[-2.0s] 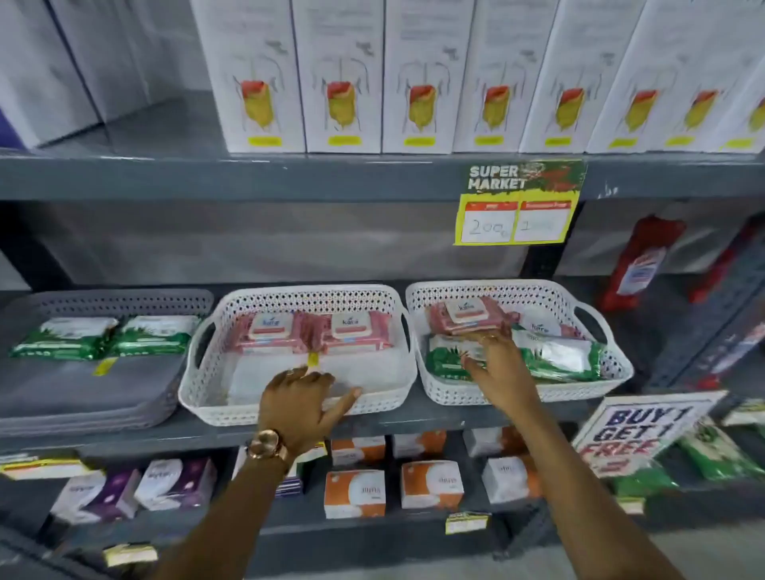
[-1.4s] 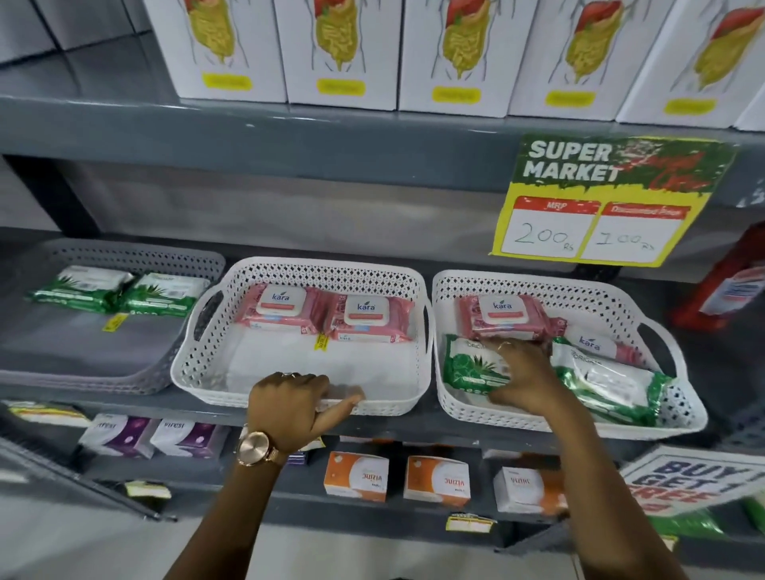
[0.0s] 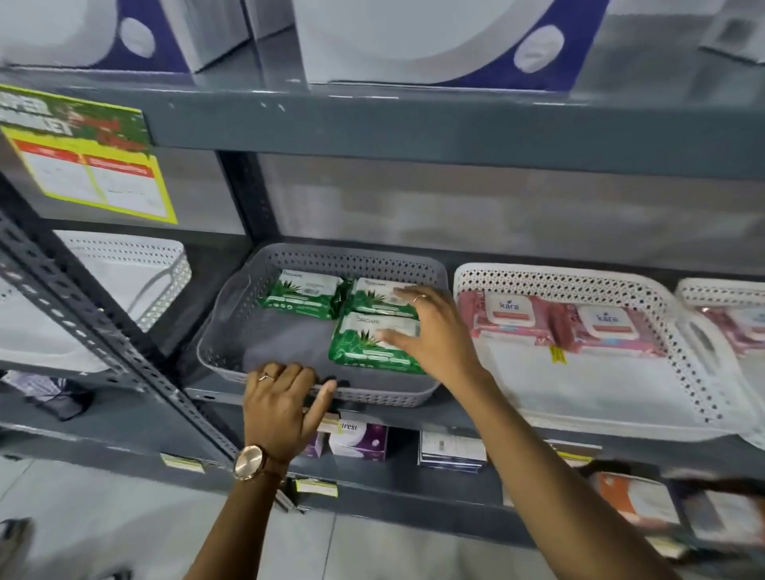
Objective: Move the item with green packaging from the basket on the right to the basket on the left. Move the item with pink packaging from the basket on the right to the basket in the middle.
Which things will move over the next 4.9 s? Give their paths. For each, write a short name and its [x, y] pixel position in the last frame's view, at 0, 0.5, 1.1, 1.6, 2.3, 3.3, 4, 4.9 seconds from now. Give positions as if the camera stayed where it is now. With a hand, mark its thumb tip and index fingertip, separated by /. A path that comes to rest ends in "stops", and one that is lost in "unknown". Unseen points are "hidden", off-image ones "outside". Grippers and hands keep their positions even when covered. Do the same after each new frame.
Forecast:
green wet wipes pack: outside outside outside outside [317, 303] [283, 333] stops
pink Kara wipes pack: [741, 328] [741, 328] [741, 328] [741, 328] [741, 328] [741, 328] [750, 328] [539, 347]
left hand: [327, 374]/[307, 389] [514, 390]/[492, 373] [660, 406]/[602, 432] [655, 419]/[600, 425] [261, 359]/[251, 376] [477, 405]/[459, 366] [586, 406]/[552, 411] [579, 416]/[548, 416]
right hand: [375, 334]/[396, 290] [632, 330]/[622, 296] outside outside [314, 343]/[329, 276] [510, 319]/[503, 305] [735, 347]/[747, 304] [527, 378]/[529, 309]

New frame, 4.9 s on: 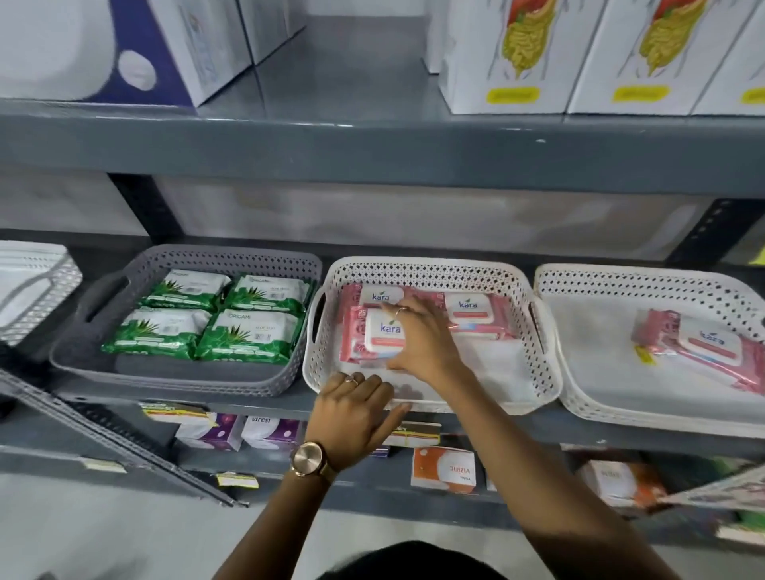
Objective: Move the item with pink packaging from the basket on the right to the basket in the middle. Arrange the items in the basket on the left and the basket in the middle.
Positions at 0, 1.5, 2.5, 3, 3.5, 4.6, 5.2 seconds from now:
green wet wipes pack: [249, 336] [249, 336] [249, 336] [249, 336] [249, 336] [249, 342] [263, 344]
green wet wipes pack: [158, 331] [158, 331] [158, 331] [158, 331] [158, 331] [166, 334] [176, 339]
pink Kara wipes pack: [385, 334] [391, 347] [377, 358] [381, 359] [380, 359] [366, 358] [366, 358]
pink Kara wipes pack: [705, 347] [652, 322] [473, 364] stops
left hand: [404, 397]/[383, 398] [466, 406]/[437, 404] [399, 379]/[413, 334] [418, 322]/[406, 284] [409, 316]/[410, 286] [137, 342]/[168, 306] [200, 300]/[197, 268]
right hand: [378, 363]/[385, 298] [628, 344]/[669, 307] [467, 370]/[455, 328] [440, 317]/[460, 280] [449, 320]/[454, 290] [240, 352]/[232, 332] [217, 302]/[243, 276]

